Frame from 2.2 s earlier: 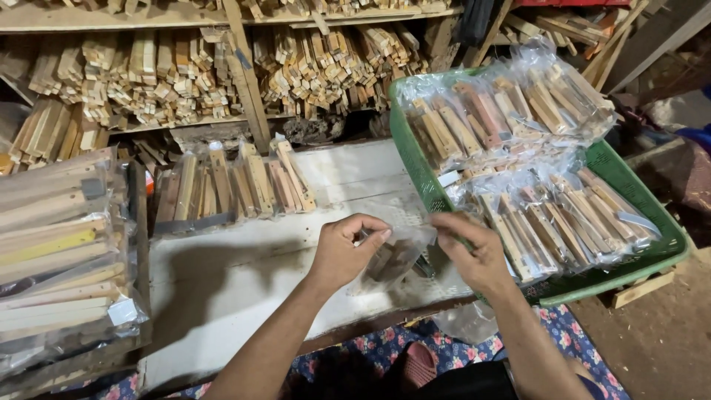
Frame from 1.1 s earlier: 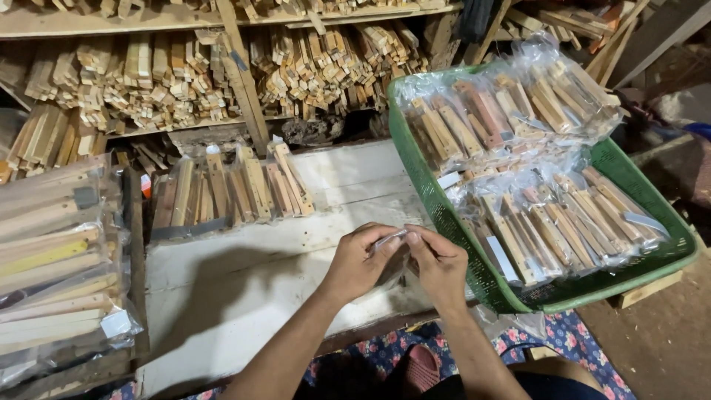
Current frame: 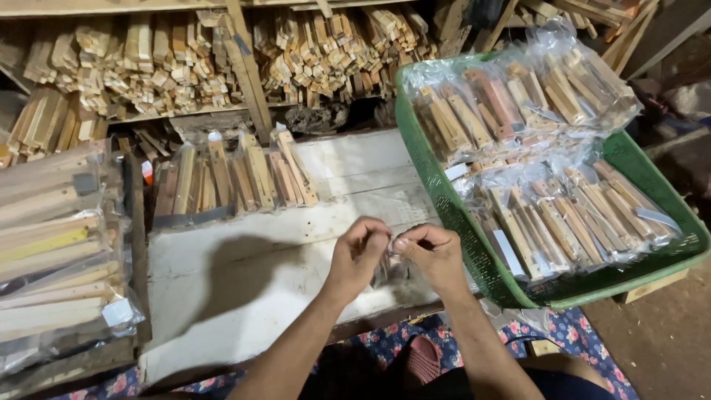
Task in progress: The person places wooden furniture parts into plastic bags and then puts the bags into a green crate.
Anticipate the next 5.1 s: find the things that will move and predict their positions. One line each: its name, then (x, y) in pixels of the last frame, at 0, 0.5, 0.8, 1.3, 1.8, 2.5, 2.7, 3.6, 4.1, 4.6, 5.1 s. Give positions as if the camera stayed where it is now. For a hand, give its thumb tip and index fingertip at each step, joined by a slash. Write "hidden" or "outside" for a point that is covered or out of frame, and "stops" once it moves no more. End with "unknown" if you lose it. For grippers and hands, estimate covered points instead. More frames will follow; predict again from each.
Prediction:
clear bag of wooden parts: (386, 264) (381, 258) (378, 260) (383, 264) (379, 268) (366, 261) (340, 252) (328, 180) (315, 157) (325, 163) (325, 163)
black and orange stapler: (422, 258) (422, 258) (431, 245) (410, 243) (400, 245) (405, 221) (414, 239) (421, 257) stops
left hand: (387, 231)/(391, 232) (379, 219)/(383, 218) (385, 227)/(389, 223) (391, 235)/(394, 233) (388, 230)/(394, 227) (384, 264)/(373, 237) (347, 223)/(328, 224) (330, 165)/(319, 167) (328, 171)/(315, 162) (428, 140)/(426, 141) (439, 157)/(441, 155)
right hand: (393, 242)/(396, 239) (411, 239)/(416, 237) (431, 270)/(432, 241) (402, 256)/(405, 224) (402, 251)/(398, 230) (406, 233)/(410, 213) (410, 243)/(418, 234) (338, 179)/(337, 188) (329, 161)/(330, 156) (448, 131)/(448, 132) (452, 128)/(460, 128)

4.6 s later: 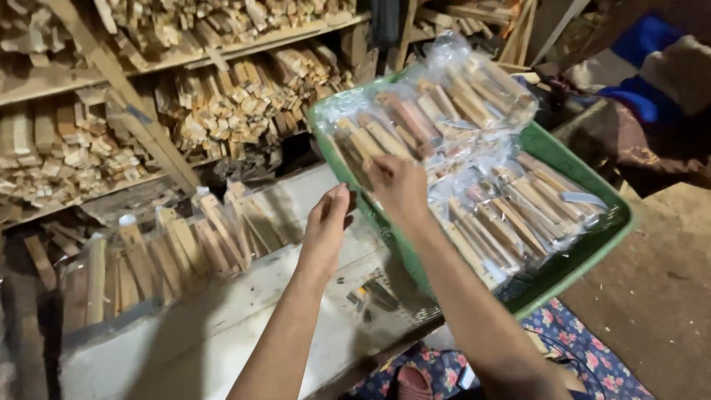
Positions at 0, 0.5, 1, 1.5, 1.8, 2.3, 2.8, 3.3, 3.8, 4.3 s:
clear bag of wooden parts: (383, 138) (383, 138) (350, 153) (314, 320) (298, 345) (289, 346) (288, 345) (285, 345) (281, 344) (293, 328)
left hand: (342, 187)/(346, 184) (363, 196)/(366, 192) (372, 148)/(335, 141) (334, 311)/(331, 293) (293, 330)/(300, 314) (264, 308)/(270, 302) (262, 315)/(271, 308) (278, 314)/(273, 305) (287, 310)/(294, 298) (289, 316)/(296, 312)
right hand: (367, 166)/(368, 166) (377, 155)/(385, 153) (380, 191)/(388, 184) (345, 262)/(342, 263) (328, 280)/(318, 286) (326, 286)/(331, 291) (338, 290)/(328, 287) (351, 282)/(337, 245) (318, 305)/(322, 261) (310, 290)/(325, 274)

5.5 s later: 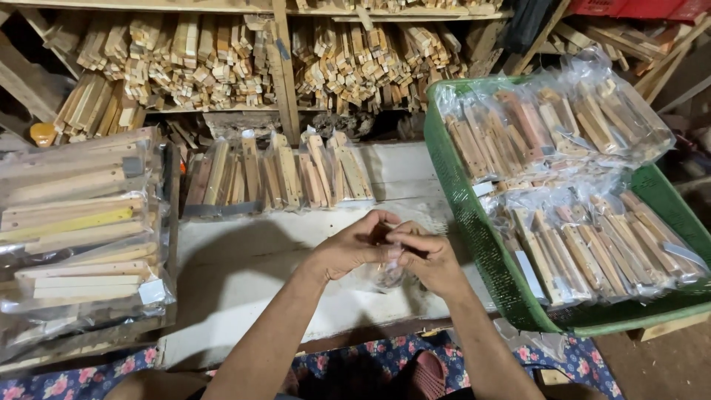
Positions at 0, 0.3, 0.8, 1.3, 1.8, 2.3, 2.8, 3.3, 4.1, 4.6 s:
clear bag of wooden parts: (388, 264) (388, 268) (392, 255) (392, 262) (397, 262) (398, 265) (401, 265) (380, 251) (283, 213) (222, 170)
black and orange stapler: (439, 270) (439, 270) (439, 270) (448, 259) (438, 246) (427, 244) (427, 242) (439, 226) (434, 266) (434, 266)
left hand: (400, 257)/(397, 225) (387, 237)/(383, 231) (398, 230)/(403, 230) (395, 231)/(401, 226) (399, 235)/(403, 230) (400, 236)/(411, 235) (405, 234)/(406, 220) (397, 263)/(386, 236) (283, 197)/(263, 208) (226, 192)/(210, 179)
right hand: (393, 260)/(388, 235) (394, 240)/(397, 241) (430, 228)/(428, 229) (439, 259)/(441, 256) (407, 237)/(413, 237) (414, 258)/(415, 220) (413, 253)/(414, 227) (427, 226)/(435, 217) (294, 230)/(302, 217) (241, 179)/(249, 173)

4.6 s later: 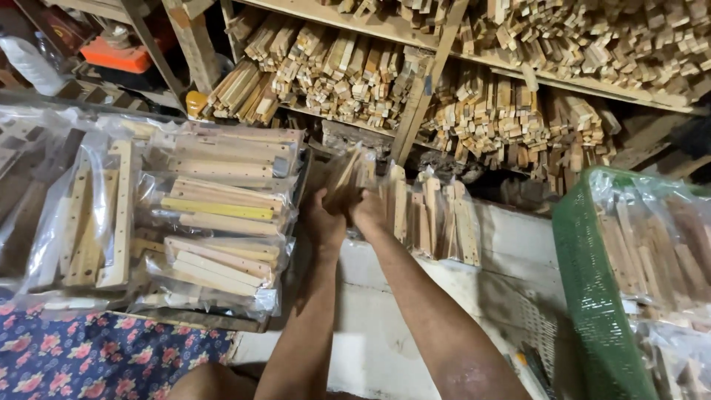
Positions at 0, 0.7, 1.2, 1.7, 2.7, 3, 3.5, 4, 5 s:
left hand: (336, 208)/(326, 191) (576, 318)/(566, 303) outside outside (594, 338)/(585, 353) (505, 313)/(519, 333) (439, 310)/(441, 307) (434, 308)/(442, 282) (444, 319)/(456, 315)
right hand: (354, 201)/(360, 195) (578, 342)/(582, 331) outside outside outside/(614, 384) (532, 395)/(559, 302) (480, 339)/(491, 339) (498, 317)/(486, 316) (503, 323)/(492, 319)

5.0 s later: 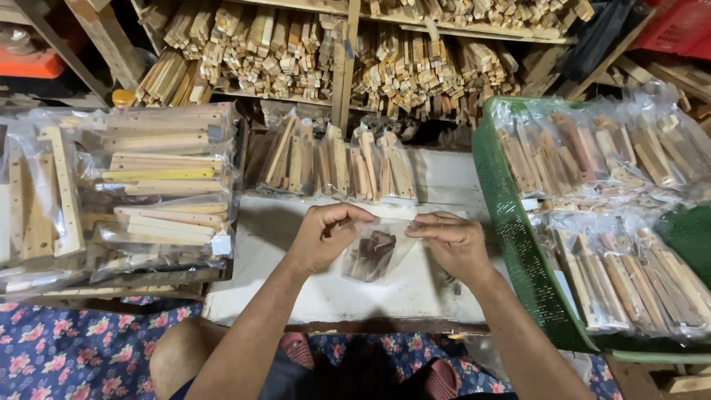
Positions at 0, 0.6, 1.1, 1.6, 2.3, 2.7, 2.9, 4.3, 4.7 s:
clear bag of wooden parts: (375, 252) (372, 254) (371, 256) (377, 253) (376, 262) (383, 262) (386, 258) (396, 268) (396, 270)
black and orange stapler: (475, 275) (475, 275) (475, 275) (475, 275) (475, 275) (475, 275) (475, 275) (427, 246) (421, 244)
left hand: (362, 231)/(371, 226) (378, 233)/(364, 188) (383, 231)/(390, 235) (367, 228)/(375, 231) (385, 240)/(388, 226) (396, 242)/(390, 228) (394, 228)/(397, 227) (419, 239)/(424, 237) (431, 257)/(425, 230)
right hand: (420, 232)/(409, 229) (411, 231)/(406, 226) (395, 222)/(399, 219) (408, 229)/(400, 225) (386, 242)/(394, 209) (395, 230)/(394, 225) (402, 231)/(401, 225) (424, 262)/(430, 231) (427, 252)/(422, 237)

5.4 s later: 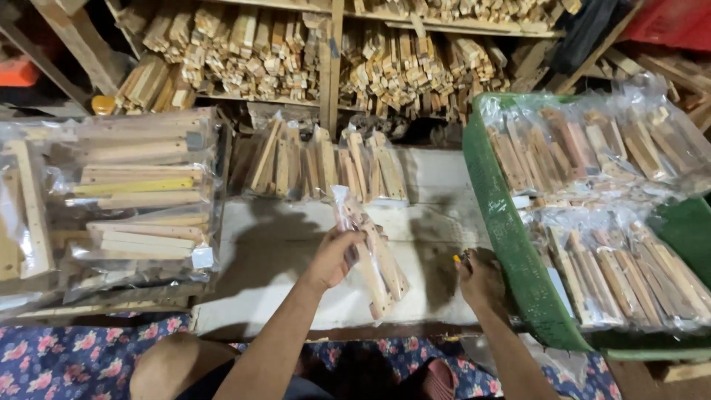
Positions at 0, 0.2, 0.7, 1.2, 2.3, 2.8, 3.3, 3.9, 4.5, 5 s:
clear bag of wooden parts: (370, 256) (373, 250) (356, 174) (347, 163) stops
clear bag of wooden parts: (670, 270) (670, 270) (670, 270) (670, 270) (650, 278) outside (461, 274) (409, 274) (413, 271) (416, 264)
left hand: (369, 235)/(365, 227) (369, 229)/(366, 229) (350, 178)/(342, 181) (359, 186)/(355, 175) (628, 277)/(617, 266) (701, 256)/(675, 178) (444, 282)/(443, 267) (391, 245)/(391, 241) (402, 250)/(403, 242) (402, 245)/(394, 232)
right hand: (457, 263)/(469, 253) (452, 256)/(468, 245) (362, 175)/(361, 172) (362, 199)/(363, 190) (595, 234)/(595, 234) outside (474, 246)/(475, 239) (439, 243)/(439, 236) (442, 258)/(442, 251) (458, 255)/(462, 245)

